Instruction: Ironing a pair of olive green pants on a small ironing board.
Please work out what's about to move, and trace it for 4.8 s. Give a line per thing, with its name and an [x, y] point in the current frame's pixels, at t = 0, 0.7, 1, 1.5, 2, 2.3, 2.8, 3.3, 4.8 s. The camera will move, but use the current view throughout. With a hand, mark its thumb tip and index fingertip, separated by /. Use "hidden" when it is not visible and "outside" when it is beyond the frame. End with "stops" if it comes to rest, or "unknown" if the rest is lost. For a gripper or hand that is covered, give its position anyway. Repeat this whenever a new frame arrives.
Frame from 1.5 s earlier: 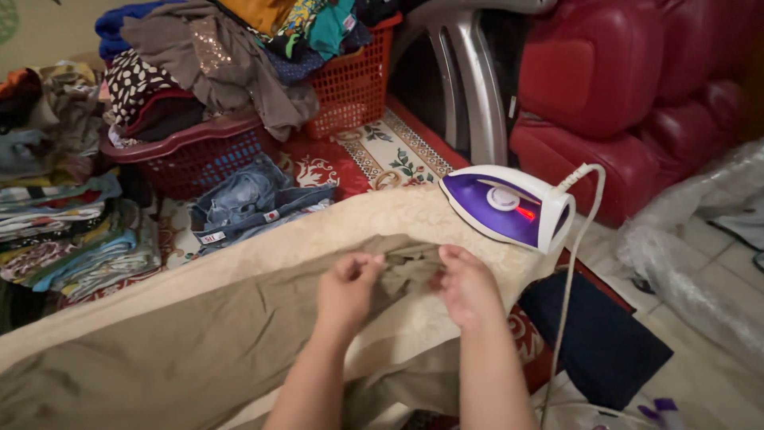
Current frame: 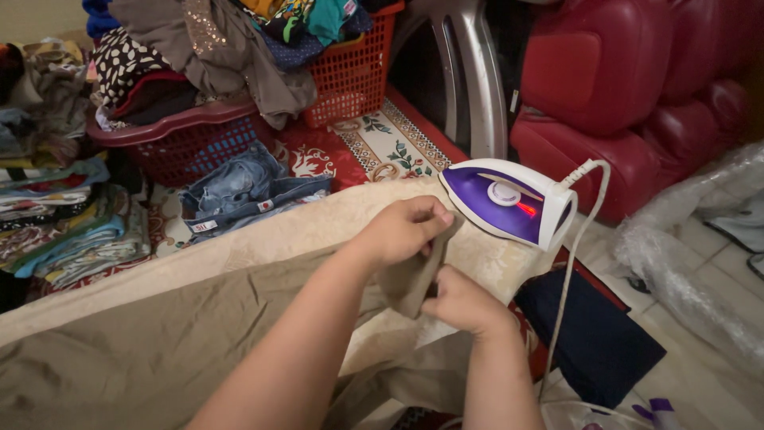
olive green pants: [179, 346] [207, 338] [229, 328] [246, 351] [257, 361] [233, 368] [213, 344] [193, 359] [206, 340]
left hand: [450, 219]/[445, 229] [324, 372]/[323, 290] [203, 391]/[239, 326] [87, 338]/[66, 317] [27, 344]/outside outside [13, 338]/outside outside/[112, 387] [141, 334]/[113, 304]
right hand: [414, 309]/[408, 276] [496, 259]/[507, 277] [501, 281]/[516, 279] [481, 285]/[503, 280] [480, 259]/[494, 266] [506, 230]/[509, 232] [469, 212]/[488, 219] [502, 253]/[506, 244] [382, 269]/[396, 227]

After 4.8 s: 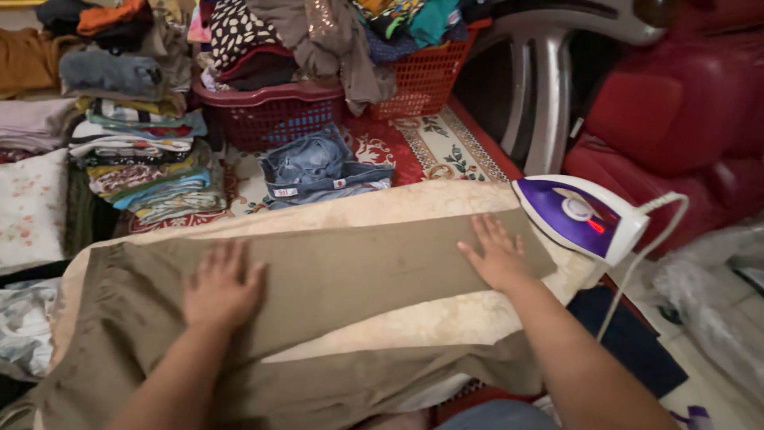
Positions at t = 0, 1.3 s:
spray bottle with purple nozzle: [698, 422] outside
left hand: [261, 266]/[237, 238] outside/[654, 385]
right hand: [459, 248]/[473, 215] outside/[684, 401]

